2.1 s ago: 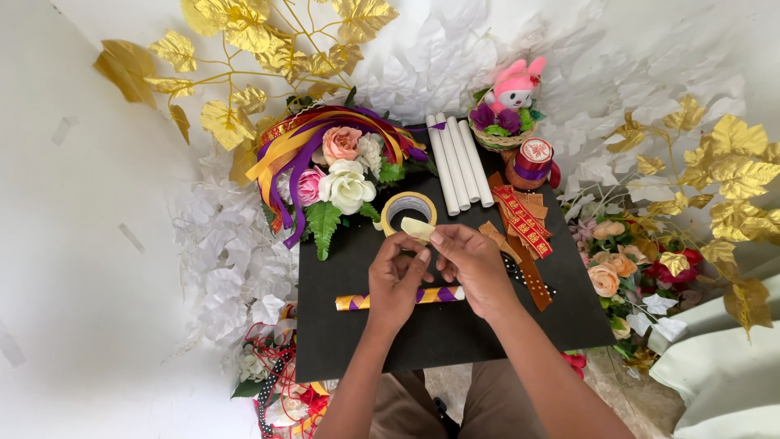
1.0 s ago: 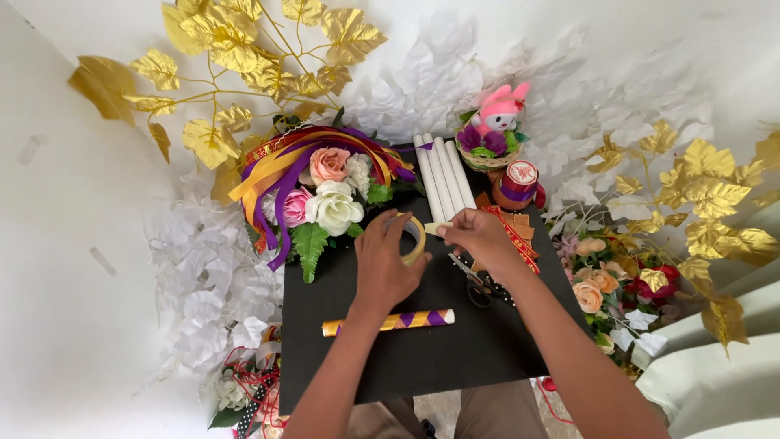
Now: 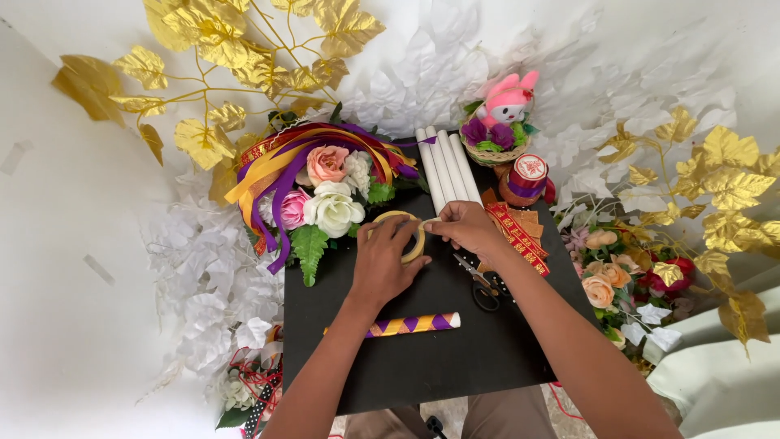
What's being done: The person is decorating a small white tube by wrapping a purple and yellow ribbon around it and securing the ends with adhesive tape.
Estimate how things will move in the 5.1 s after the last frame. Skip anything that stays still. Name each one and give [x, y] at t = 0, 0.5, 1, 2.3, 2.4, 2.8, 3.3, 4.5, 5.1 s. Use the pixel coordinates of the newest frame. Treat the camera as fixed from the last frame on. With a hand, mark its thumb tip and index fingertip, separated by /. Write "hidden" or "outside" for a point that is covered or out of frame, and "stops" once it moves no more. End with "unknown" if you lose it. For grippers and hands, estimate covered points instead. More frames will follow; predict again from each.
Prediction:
black-handled scissors: [478, 280] [478, 280] [478, 280] [491, 260] [492, 261] [463, 264] [449, 260] stops
left hand: [427, 258]/[420, 222] [424, 254]/[419, 233] [424, 252]/[418, 233] [423, 215]/[426, 213] [423, 216]/[426, 215] [424, 213]/[423, 216] [427, 214]/[422, 216] [427, 215]/[422, 218] [453, 212]/[441, 227]
right hand: [427, 229]/[440, 230] [432, 217]/[444, 228] [445, 207]/[449, 223] [496, 274]/[500, 268] [495, 269]/[493, 267] [456, 261]/[460, 279] [442, 251]/[446, 271] [439, 256]/[443, 270] [438, 257]/[442, 271]

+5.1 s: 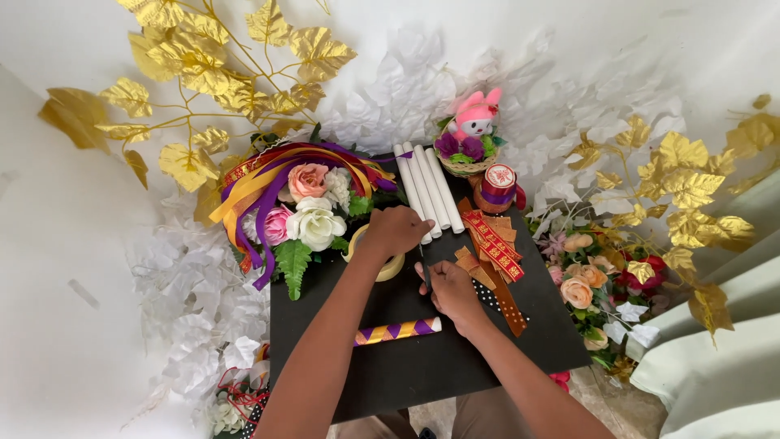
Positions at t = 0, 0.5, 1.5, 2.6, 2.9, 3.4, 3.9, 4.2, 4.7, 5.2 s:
black-handled scissors: [424, 268] [423, 266] [424, 267] [429, 264] [448, 274] [456, 288] [461, 278] stops
small piece of pale yellow tape: hidden hidden hidden [420, 205] [410, 210] [386, 316] [389, 318] [396, 323] [400, 322] [453, 300]
left hand: [430, 220]/[420, 236] [424, 232]/[419, 236] [423, 229]/[418, 232] [422, 200]/[421, 216] [406, 208]/[410, 203] [386, 333]/[384, 315] [391, 342]/[385, 317] [397, 350]/[391, 322] [403, 358]/[397, 326] [393, 346]/[373, 314]
right hand: [418, 263]/[422, 277] [420, 264]/[422, 277] [419, 263]/[423, 276] [425, 266]/[430, 276] [452, 288]/[464, 282] [464, 304]/[473, 291] [444, 313]/[442, 310] [405, 329]/[407, 318] [408, 325]/[406, 318] [455, 312]/[459, 304]

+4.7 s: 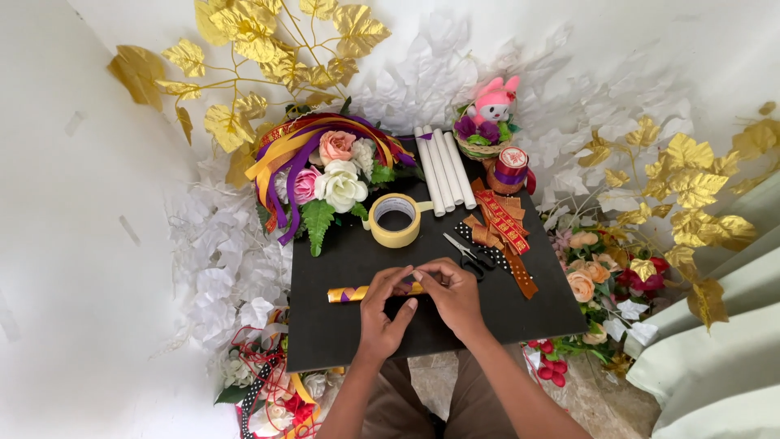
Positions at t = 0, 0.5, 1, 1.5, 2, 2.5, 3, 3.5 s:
purple and yellow ribbon-wrapped tube: [388, 290] [388, 290] [388, 290] [388, 290] [389, 291] [390, 290] [402, 289] [425, 281]
small piece of pale yellow tape: [412, 270] [461, 258] [447, 258] [444, 258] [444, 258] [446, 257] [460, 243] [486, 236]
left hand: [413, 297]/[409, 268] [404, 290]/[388, 257] [400, 291]/[389, 265] [338, 307]/[326, 275] [318, 289]/[321, 280] [329, 293]/[325, 279] [341, 300]/[332, 289] [368, 288]/[357, 278]
right hand: [418, 275]/[417, 269] [462, 267]/[467, 261] [444, 298]/[456, 259] [443, 298]/[452, 258] [445, 295]/[451, 259] [447, 294]/[452, 258] [459, 288]/[466, 242] [484, 281]/[493, 237]

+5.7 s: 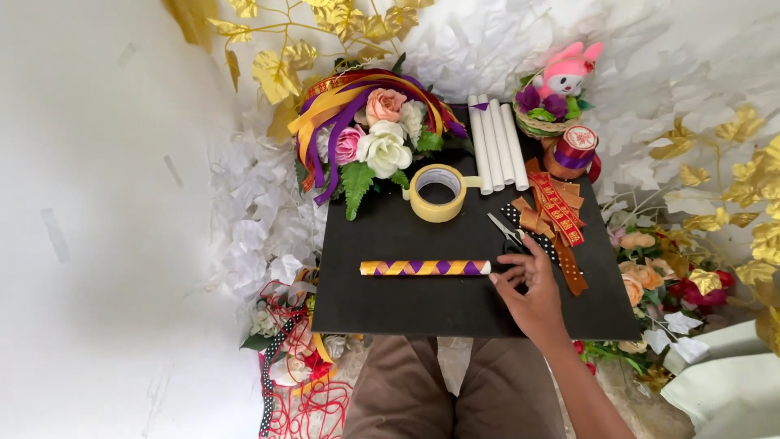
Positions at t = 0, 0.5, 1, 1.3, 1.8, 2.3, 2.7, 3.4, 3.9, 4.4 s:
small piece of pale yellow tape: [520, 233] [518, 237] [519, 234] [511, 233] [496, 234] [501, 229] [498, 229] [515, 229] stops
right hand: [495, 278]/[527, 237] [498, 277]/[522, 239] [500, 275]/[524, 238] [491, 281]/[512, 234] [490, 278]/[500, 236] [492, 274]/[507, 233] [488, 275]/[504, 232] [491, 270]/[517, 230] stops

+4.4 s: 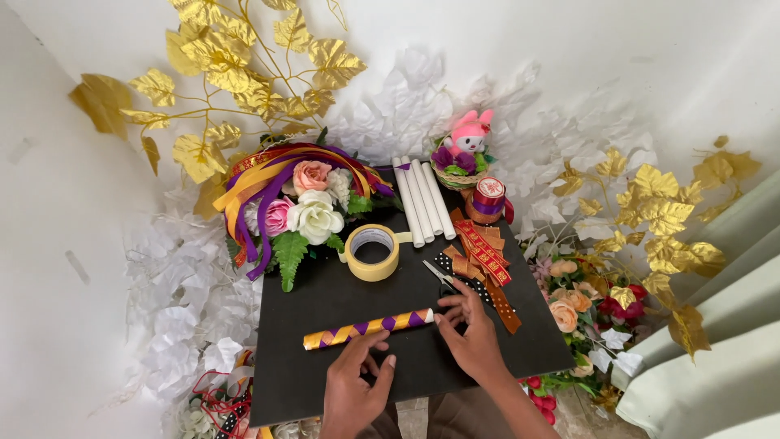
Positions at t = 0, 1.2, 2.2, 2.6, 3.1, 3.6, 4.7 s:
left hand: [390, 357]/[389, 332] [390, 357]/[388, 332] [299, 342]/[293, 331] [300, 330]/[294, 326] [312, 338]/[300, 333] [294, 339]/[288, 334] [303, 343]/[296, 333]

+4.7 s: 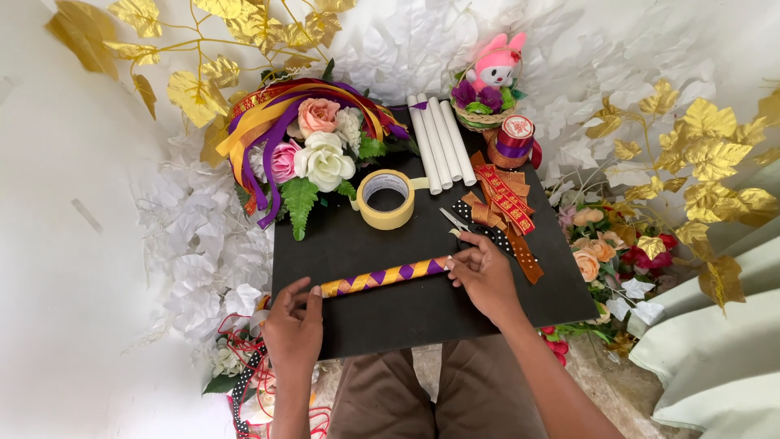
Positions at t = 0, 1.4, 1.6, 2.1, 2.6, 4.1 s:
purple and yellow ribbon-wrapped tube: [384, 277] [396, 274] [402, 274] [406, 294] [432, 313] [421, 320]
small piece of pale yellow tape: [456, 233] [466, 249] [474, 260] [478, 251] [481, 233] [465, 253]
left hand: [315, 291]/[308, 282] [327, 268]/[321, 255] [327, 272]/[323, 263] [441, 312]/[437, 290] [458, 296]/[459, 300] [445, 278]/[443, 287]
right hand: [447, 261]/[456, 239] [459, 274]/[465, 256] [463, 280]/[473, 265] [470, 284]/[478, 258] [486, 260]/[481, 237] [455, 301]/[475, 252]

